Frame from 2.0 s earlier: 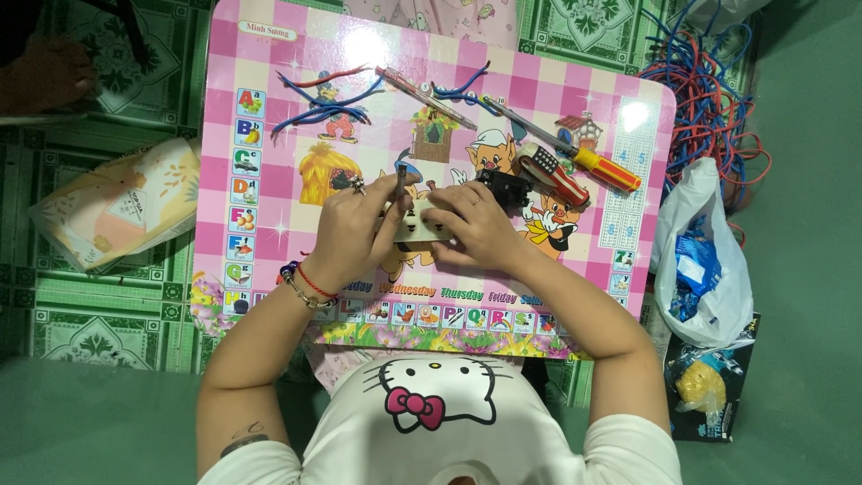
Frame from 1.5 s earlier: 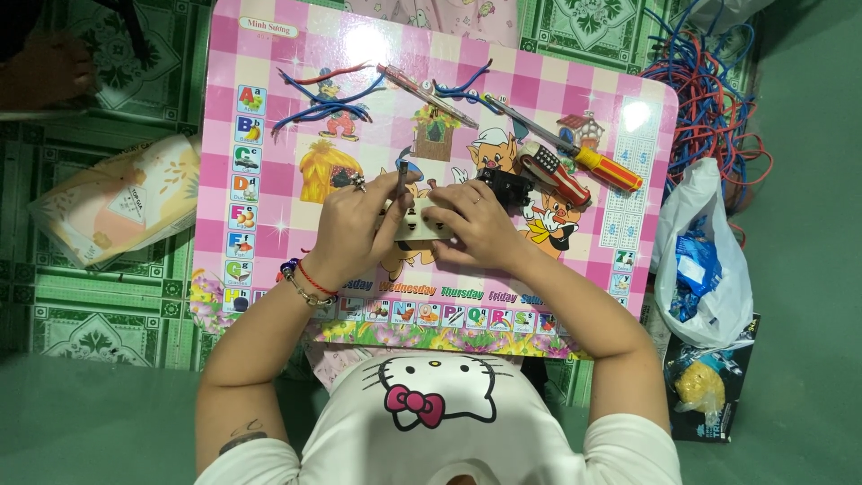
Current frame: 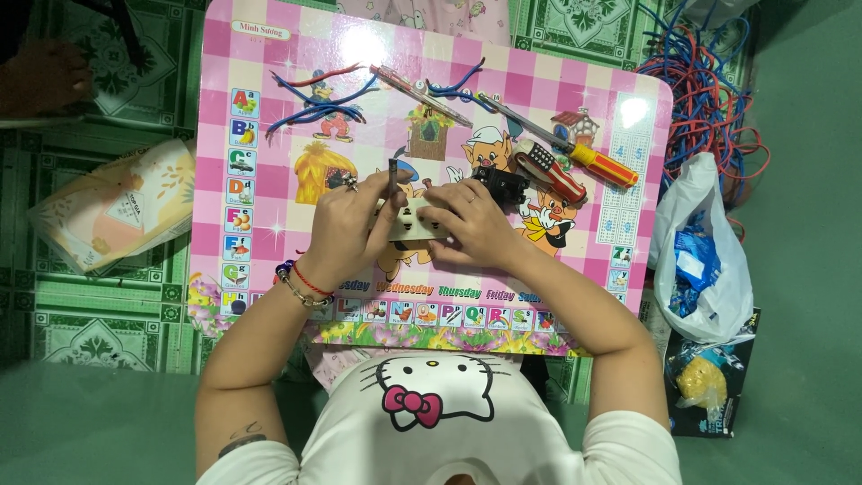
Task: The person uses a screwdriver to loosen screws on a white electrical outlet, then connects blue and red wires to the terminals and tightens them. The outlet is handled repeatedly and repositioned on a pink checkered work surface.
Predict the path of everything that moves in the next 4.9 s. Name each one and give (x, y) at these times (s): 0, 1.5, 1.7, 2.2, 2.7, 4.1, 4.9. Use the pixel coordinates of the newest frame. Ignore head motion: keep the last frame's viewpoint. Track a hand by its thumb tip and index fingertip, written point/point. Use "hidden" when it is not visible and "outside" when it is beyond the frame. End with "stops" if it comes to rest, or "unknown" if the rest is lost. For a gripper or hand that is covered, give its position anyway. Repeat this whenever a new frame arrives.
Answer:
small dark metal screwdriver: (393, 179) (396, 181) (396, 183) (404, 177) (406, 177) (411, 175) (414, 182)

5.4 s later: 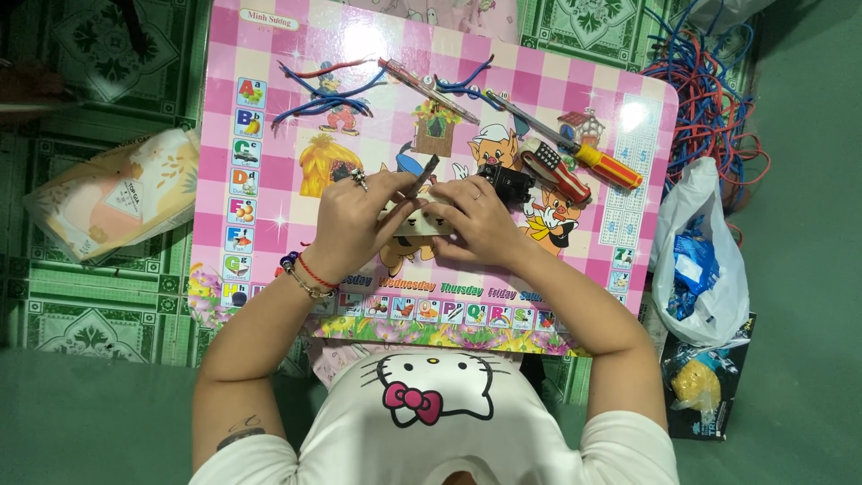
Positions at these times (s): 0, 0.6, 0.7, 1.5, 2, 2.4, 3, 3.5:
small dark metal screwdriver: (423, 176) (423, 175) (423, 175) (422, 175) (421, 175) (407, 187) (408, 181) (411, 166)
right hand: (431, 236)/(424, 204) (431, 235)/(423, 204) (431, 234)/(423, 203) (432, 236)/(425, 204) (431, 236)/(424, 205) (431, 235)/(424, 204) (424, 243)/(421, 204) (404, 238)/(411, 213)

